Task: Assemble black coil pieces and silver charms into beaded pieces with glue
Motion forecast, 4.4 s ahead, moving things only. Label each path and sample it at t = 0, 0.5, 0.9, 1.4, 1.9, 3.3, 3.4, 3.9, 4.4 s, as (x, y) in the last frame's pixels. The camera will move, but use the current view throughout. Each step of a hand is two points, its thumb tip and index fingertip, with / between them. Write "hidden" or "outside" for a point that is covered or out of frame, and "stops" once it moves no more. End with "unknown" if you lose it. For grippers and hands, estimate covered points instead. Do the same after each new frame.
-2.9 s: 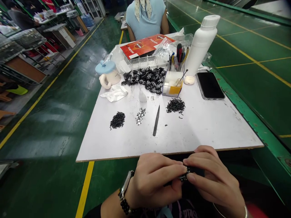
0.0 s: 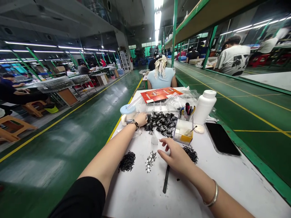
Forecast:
pile of black and silver ornament pieces: (161, 122) (161, 122) (162, 124) (161, 125) (159, 130) (151, 129) (152, 130) (149, 131) (149, 129)
left hand: (151, 119)/(150, 115) (149, 121)/(148, 118) (157, 117)/(156, 114) (162, 122)/(161, 119) (174, 123)/(176, 118) (165, 127)/(167, 122) (166, 130)/(169, 123) (166, 133)/(165, 130) (165, 136)/(167, 133)
right hand: (160, 150)/(160, 142) (162, 153)/(160, 144) (162, 151)/(161, 144) (162, 152)/(160, 145) (161, 153)/(159, 147) (161, 154)/(161, 150) (162, 154)/(161, 150) (162, 154)/(162, 151) (163, 155)/(162, 152)

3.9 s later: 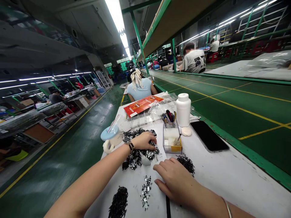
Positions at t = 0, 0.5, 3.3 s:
left hand: (157, 149)/(156, 144) (157, 153)/(158, 148) outside
right hand: (157, 180)/(156, 176) (158, 180)/(158, 176) (203, 129)/(209, 120)

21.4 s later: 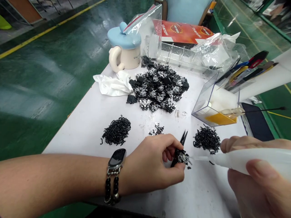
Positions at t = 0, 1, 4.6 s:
black smartphone: (256, 122) (256, 122) (253, 128)
small translucent glue bottle: (255, 162) (261, 164) (182, 114)
black and silver ornament piece: (183, 157) (182, 157) (187, 177)
left hand: (181, 167)/(183, 154) (181, 166)/(183, 154) (180, 186)/(190, 174)
right hand: (248, 162)/(245, 161) (257, 163)/(251, 167) (267, 122)/(266, 118)

